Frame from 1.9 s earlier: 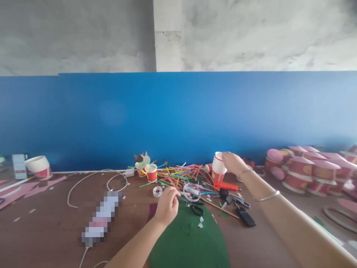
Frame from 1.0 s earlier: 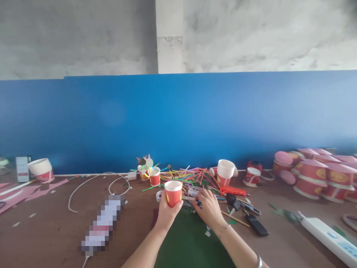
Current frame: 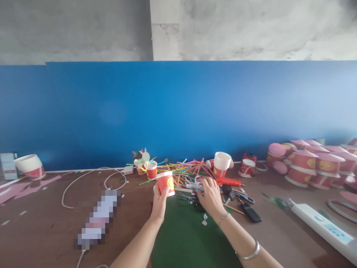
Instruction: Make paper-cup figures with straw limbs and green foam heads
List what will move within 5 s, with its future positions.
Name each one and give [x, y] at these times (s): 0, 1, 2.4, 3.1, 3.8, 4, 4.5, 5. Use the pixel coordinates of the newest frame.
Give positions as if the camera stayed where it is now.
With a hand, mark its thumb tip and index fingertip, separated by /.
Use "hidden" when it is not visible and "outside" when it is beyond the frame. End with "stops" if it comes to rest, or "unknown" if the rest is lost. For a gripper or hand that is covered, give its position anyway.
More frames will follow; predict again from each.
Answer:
red paper cup with gold emblem: [166, 184] [175, 191] [167, 188] stops
black-handled scissors: [195, 203] [188, 194] [191, 205] [188, 207] [180, 209] [181, 204] [181, 206] [189, 201]
left hand: [167, 185]/[164, 179] [177, 192]/[167, 178] [167, 188]/[169, 187] [169, 189]/[171, 190] [167, 187]/[168, 188] stops
right hand: [202, 190]/[196, 185] [187, 203]/[188, 199] [185, 202]/[176, 193] [185, 212]/[177, 194] [183, 214]/[172, 190] [184, 209]/[173, 188] [183, 212]/[173, 190] [180, 196]/[171, 189]

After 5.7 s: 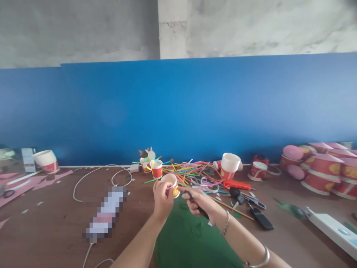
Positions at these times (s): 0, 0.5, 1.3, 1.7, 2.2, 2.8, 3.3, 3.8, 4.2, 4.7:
red paper cup with gold emblem: [171, 186] [171, 186] [171, 185] [171, 183] [171, 182] [169, 178] [173, 177] [175, 179] [174, 183] [171, 184]
black-handled scissors: [194, 202] [184, 204] [192, 199] [185, 210] [188, 194] [194, 201] [196, 197] [194, 200] [198, 195] [190, 207]
left hand: [171, 187]/[172, 188] [171, 187]/[173, 188] [173, 187]/[174, 188] [174, 187]/[176, 184] [176, 187]/[163, 176] [170, 182]/[165, 175] [172, 184]/[166, 172] [172, 184]/[164, 173] [176, 188]/[166, 175] [173, 185]/[166, 183]
right hand: [184, 195]/[176, 191] [182, 208]/[175, 194] [182, 193]/[176, 192] [187, 211]/[178, 189] [185, 195]/[179, 181] [185, 196]/[177, 190] [186, 192]/[179, 192] [186, 195]/[178, 187] [189, 188]/[184, 193] [194, 210]/[181, 185]

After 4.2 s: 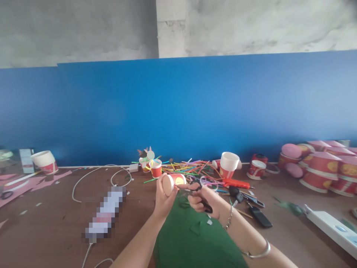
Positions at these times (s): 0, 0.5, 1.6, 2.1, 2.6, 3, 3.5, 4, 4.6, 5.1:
red paper cup with gold emblem: [173, 182] [171, 184] [174, 189] [165, 181] [163, 181] [163, 182] [163, 182] [164, 181] [170, 184] [173, 183]
black-handled scissors: [197, 194] [190, 206] [189, 198] [183, 203] [181, 205] [182, 205] [184, 207] [190, 206] [184, 202] [185, 201]
left hand: [175, 187]/[165, 175] [172, 184]/[165, 182] [179, 189]/[174, 179] [173, 184]/[161, 177] [173, 183]/[162, 178] [173, 184]/[162, 179] [173, 184]/[162, 180] [172, 185]/[162, 180] [172, 188]/[164, 175] [171, 186]/[171, 186]
right hand: [188, 188]/[183, 192] [193, 209]/[180, 184] [183, 196]/[182, 177] [178, 209]/[175, 184] [177, 215]/[172, 189] [176, 210]/[171, 189] [176, 207]/[172, 188] [180, 199]/[171, 188] [181, 210]/[175, 190] [182, 209]/[176, 191]

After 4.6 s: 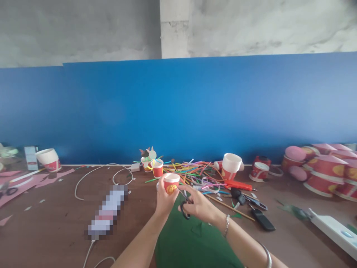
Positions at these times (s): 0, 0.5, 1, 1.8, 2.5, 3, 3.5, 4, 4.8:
black-handled scissors: [185, 203] [186, 202] [186, 202] [195, 199] stops
left hand: [174, 188]/[165, 175] [172, 187]/[173, 186] stops
right hand: [182, 210]/[176, 190] [183, 209]/[177, 191] [183, 208]/[178, 191] [187, 192]/[177, 191] [187, 193]/[177, 190] [186, 193]/[177, 190] [184, 195]/[177, 189] [184, 192]/[177, 192] [185, 191]/[177, 192]

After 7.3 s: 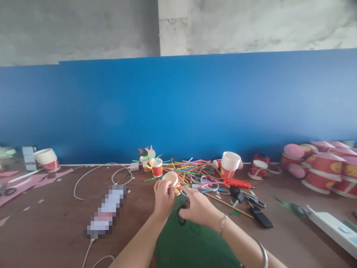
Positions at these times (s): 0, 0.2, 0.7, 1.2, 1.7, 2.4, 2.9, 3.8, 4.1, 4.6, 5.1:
red paper cup with gold emblem: [172, 183] [172, 183] [172, 183] [168, 182] [175, 185] [167, 178] [169, 178] stops
black-handled scissors: [183, 208] [183, 210] [184, 202] [187, 204] [190, 188] [186, 200] [185, 199] [184, 204] [197, 199] [184, 208] [198, 193]
left hand: [172, 185]/[173, 186] [172, 185]/[173, 186] [173, 186]/[174, 186] [167, 182]/[167, 182] [166, 180]/[167, 175] [166, 181]/[157, 172] [168, 181]/[159, 172] [172, 183]/[160, 173] [172, 184]/[161, 172] [175, 186]/[162, 172] [175, 185]/[159, 170]
right hand: [183, 210]/[177, 191] [185, 212]/[177, 190] [182, 204]/[177, 191] [187, 209]/[179, 187] [188, 194]/[189, 171] [181, 206]/[177, 186] [180, 206]/[176, 189] [182, 208]/[177, 190] [187, 191]/[179, 191] [185, 209]/[178, 188] [192, 179]/[198, 194]

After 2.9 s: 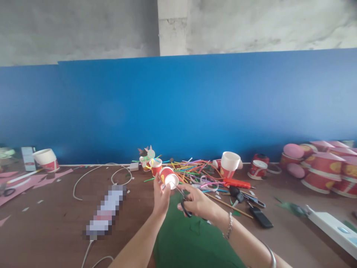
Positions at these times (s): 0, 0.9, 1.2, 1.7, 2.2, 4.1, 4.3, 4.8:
red paper cup with gold emblem: [169, 178] [170, 178] [170, 178] [172, 178] [170, 177] [172, 177] [182, 183] [182, 184]
black-handled scissors: [185, 199] [183, 205] [197, 200] [183, 208] [197, 193] [192, 214] stops
wooden stick: [231, 207] [231, 207] [231, 207] [231, 207] [231, 207] [252, 199] [201, 176] [192, 176]
left hand: [168, 182]/[159, 172] [171, 184]/[160, 173] [172, 184]/[160, 172] [175, 186]/[162, 172] [174, 185]/[158, 170] [176, 188]/[160, 172] [182, 197]/[169, 175] [190, 201]/[180, 180]
right hand: [179, 206]/[175, 189] [182, 209]/[177, 190] [186, 191]/[179, 192] [185, 209]/[178, 188] [192, 179]/[198, 194] [209, 191]/[211, 192] [194, 182]/[194, 182] [181, 198]/[182, 176]

